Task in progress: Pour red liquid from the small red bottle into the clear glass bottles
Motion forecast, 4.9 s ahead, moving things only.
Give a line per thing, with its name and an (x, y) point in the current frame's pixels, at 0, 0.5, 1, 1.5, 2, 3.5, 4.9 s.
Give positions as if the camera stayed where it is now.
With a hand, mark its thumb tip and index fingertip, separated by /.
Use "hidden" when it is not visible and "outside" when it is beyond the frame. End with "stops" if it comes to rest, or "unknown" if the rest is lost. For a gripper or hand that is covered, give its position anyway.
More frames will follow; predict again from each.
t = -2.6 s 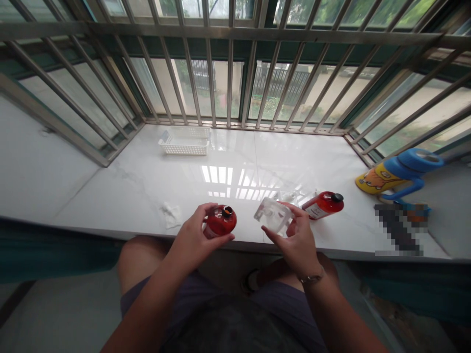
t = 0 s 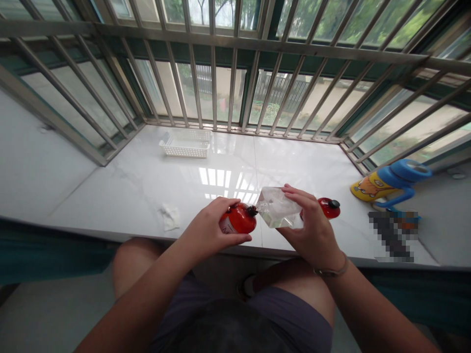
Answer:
left hand: (249, 239)/(243, 203) (248, 241)/(243, 206) (248, 241)/(242, 207) (249, 242)/(242, 208) (248, 243)/(241, 209) (247, 243)/(239, 211) (247, 247)/(240, 214)
right hand: (276, 219)/(286, 195) (274, 220)/(285, 196) (275, 220)/(285, 197) (276, 220)/(284, 197) (276, 220)/(282, 199) (278, 221)/(280, 201) (280, 224)/(276, 206)

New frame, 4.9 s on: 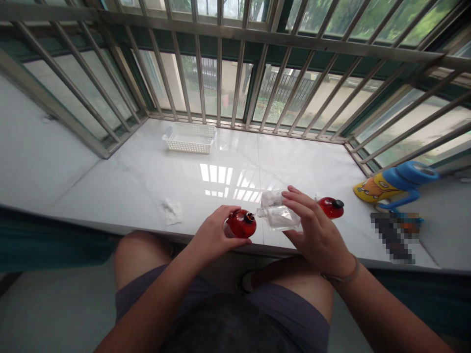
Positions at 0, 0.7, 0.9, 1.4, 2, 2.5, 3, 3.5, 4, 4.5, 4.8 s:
right hand: (284, 222)/(282, 202) (286, 223)/(280, 205) (286, 223)/(279, 205) (286, 222)/(277, 205) (289, 221)/(276, 205) (288, 221)/(274, 206) (287, 221)/(273, 206) (288, 221)/(273, 207) (288, 220)/(273, 207) (292, 217)/(275, 206) (292, 216)/(274, 206)

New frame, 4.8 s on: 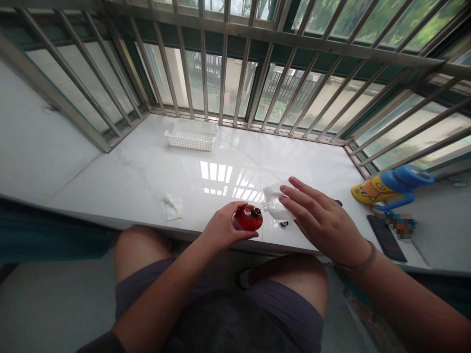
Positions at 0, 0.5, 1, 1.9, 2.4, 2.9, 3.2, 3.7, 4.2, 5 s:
small red bottle: (248, 218) (249, 217) (250, 216) (251, 216) (253, 216) (255, 215) (257, 214) (258, 213) (253, 214) (209, 187)
square clear glass bottle: (279, 202) (278, 201) (278, 201) (278, 200) (279, 198) (280, 197) (280, 198) (283, 198) (286, 203) (249, 197)
left hand: (257, 236)/(250, 205) (258, 235)/(250, 204) (260, 235)/(252, 204) (260, 235)/(252, 204) (262, 234)/(254, 203) (265, 234)/(257, 202) (267, 233)/(258, 202) (268, 232)/(260, 201) (262, 231)/(253, 202) (218, 193)/(206, 176)
right hand: (293, 213)/(276, 202) (295, 211)/(276, 202) (295, 212)/(275, 205) (298, 209)/(276, 205) (299, 209)/(275, 205) (300, 209)/(278, 205) (301, 208)/(277, 206) (302, 207)/(279, 203) (284, 212)/(294, 190) (242, 200)/(256, 191)

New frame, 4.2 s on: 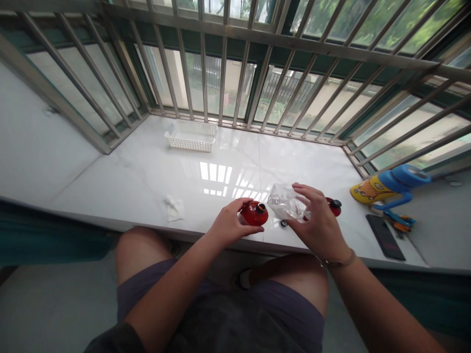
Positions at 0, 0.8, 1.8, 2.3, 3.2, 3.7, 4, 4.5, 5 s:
small red bottle: (254, 214) (210, 187) stops
square clear glass bottle: (286, 203) (250, 198) (245, 193) stops
crumpled white tissue: (175, 210) (175, 210) (175, 210) (175, 210) (215, 226) (248, 232) (262, 232) (287, 235) (265, 211)
left hand: (263, 231)/(254, 202) (218, 193)/(206, 177) (161, 206)/(171, 198) (163, 197)/(166, 190) (204, 233)/(208, 220) (230, 240)/(237, 229) (245, 242)/(249, 234) (263, 246)/(267, 240) (240, 220)/(240, 220)
right hand: (284, 212)/(295, 190) (242, 200)/(256, 191) (257, 279)/(255, 268) (256, 290)/(252, 286) (257, 290)/(253, 289) (259, 291)/(253, 291) (268, 288)/(263, 284) (279, 270)/(273, 266) (280, 272)/(276, 269)

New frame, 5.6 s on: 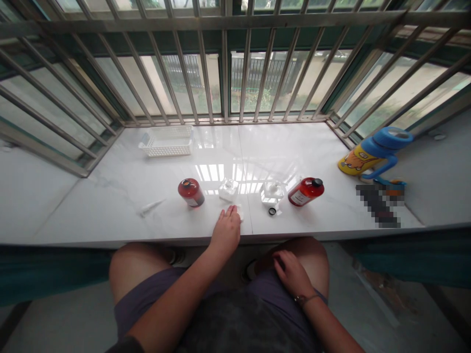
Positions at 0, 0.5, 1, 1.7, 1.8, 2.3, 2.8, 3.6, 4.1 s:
crumpled white tissue: (238, 213) (244, 211) (250, 214) (266, 222) (267, 223) (251, 239) (221, 216) (242, 206) (258, 206)
left hand: (237, 223)/(241, 213) (241, 218)/(246, 206) (244, 221)/(252, 209) (260, 227)/(271, 217) (261, 227)/(272, 219) (243, 245)/(256, 241) (222, 213)/(218, 216) (240, 208)/(241, 206) (254, 213)/(260, 210)

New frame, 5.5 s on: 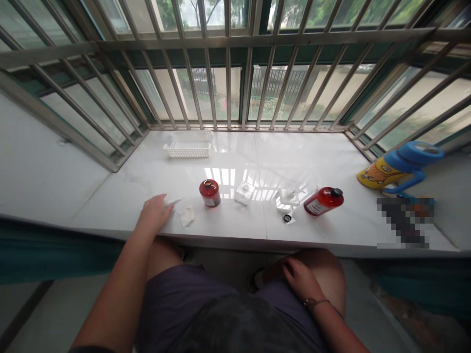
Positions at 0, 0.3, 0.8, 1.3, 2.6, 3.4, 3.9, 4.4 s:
square clear glass bottle: (244, 193) (244, 193) (244, 193) (244, 193) (245, 197) (249, 225) stops
white spray pump cap: (171, 204) (163, 201) (221, 239) (245, 234) (246, 187) (250, 218) stops
left hand: (172, 206)/(168, 198) (167, 203)/(163, 199) (214, 241)/(217, 236) (235, 241)/(240, 243) (243, 224)/(239, 211) (254, 228)/(246, 212) stops
right hand: (285, 268)/(281, 264) (285, 267)/(281, 264) (266, 265)/(260, 258) (246, 246)/(240, 230) (246, 191)/(249, 181) (256, 228)/(264, 207) (261, 231)/(268, 211) (258, 231)/(265, 211)

